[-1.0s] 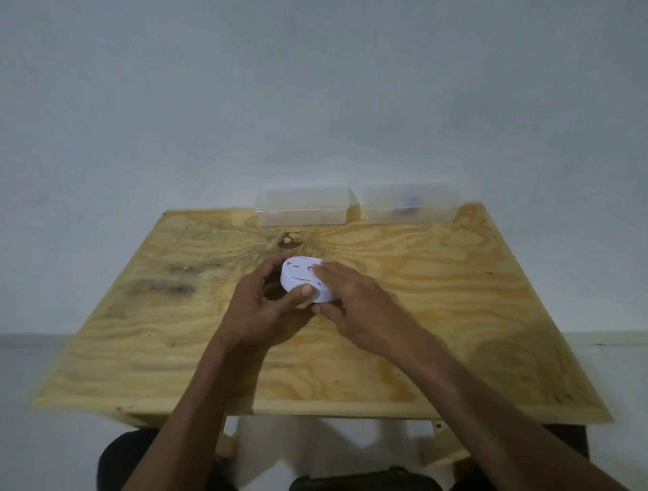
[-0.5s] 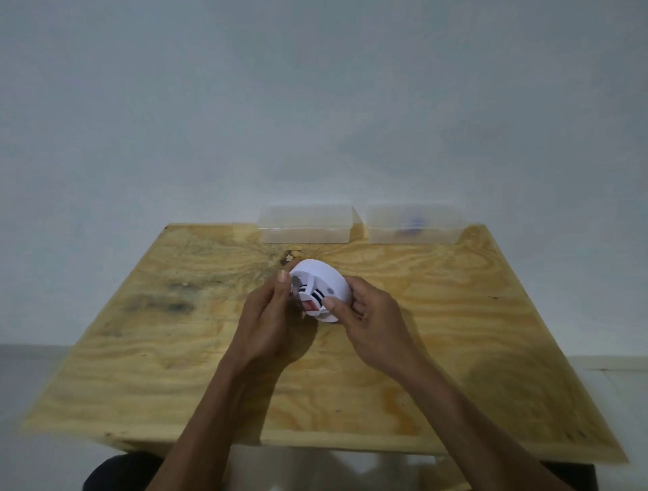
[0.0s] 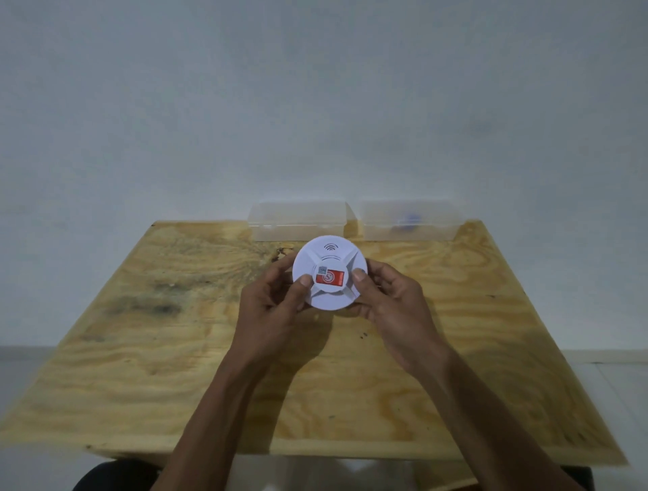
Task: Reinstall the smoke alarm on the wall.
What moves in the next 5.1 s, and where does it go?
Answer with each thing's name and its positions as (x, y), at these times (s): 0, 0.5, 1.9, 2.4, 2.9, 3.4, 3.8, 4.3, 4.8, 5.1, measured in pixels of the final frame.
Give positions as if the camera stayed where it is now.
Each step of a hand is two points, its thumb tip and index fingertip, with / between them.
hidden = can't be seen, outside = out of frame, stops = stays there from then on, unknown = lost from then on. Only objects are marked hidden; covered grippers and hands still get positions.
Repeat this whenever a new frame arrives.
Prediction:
white round smoke alarm: (330, 272) (337, 267) (339, 261) (340, 261) (341, 261) (339, 260) (340, 260) (340, 241) (333, 132) outside
left hand: (306, 280)/(309, 254) (311, 271)/(314, 247) (314, 265)/(316, 253) (313, 266)/(314, 251) (314, 266)/(314, 253) (313, 266)/(315, 253) (314, 265)/(316, 252) (313, 248)/(311, 234) (304, 142)/(305, 122) outside
right hand: (355, 273)/(348, 262) (365, 270)/(358, 261) (364, 275)/(362, 253) (363, 274)/(363, 252) (365, 274)/(364, 251) (364, 274)/(363, 252) (363, 274)/(364, 251) (364, 256)/(367, 229) (362, 141)/(367, 110) outside

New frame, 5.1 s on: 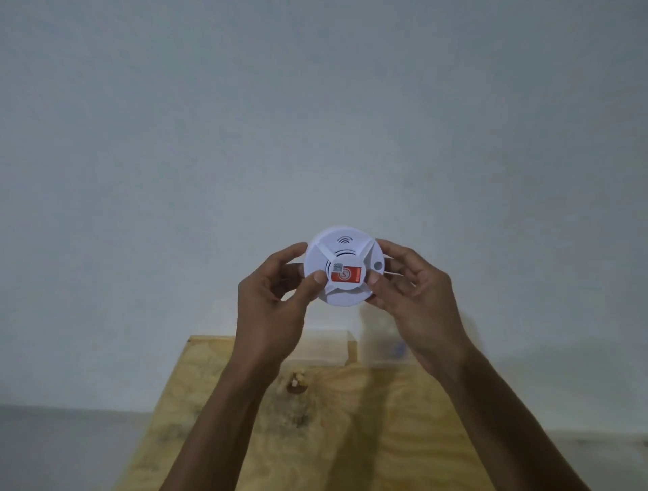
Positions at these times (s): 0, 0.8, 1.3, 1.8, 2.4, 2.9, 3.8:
white round smoke alarm: (344, 266) outside outside outside outside stops
left hand: (320, 275)/(309, 246) outside outside outside outside outside outside
right hand: (369, 275)/(373, 245) outside outside outside outside outside outside

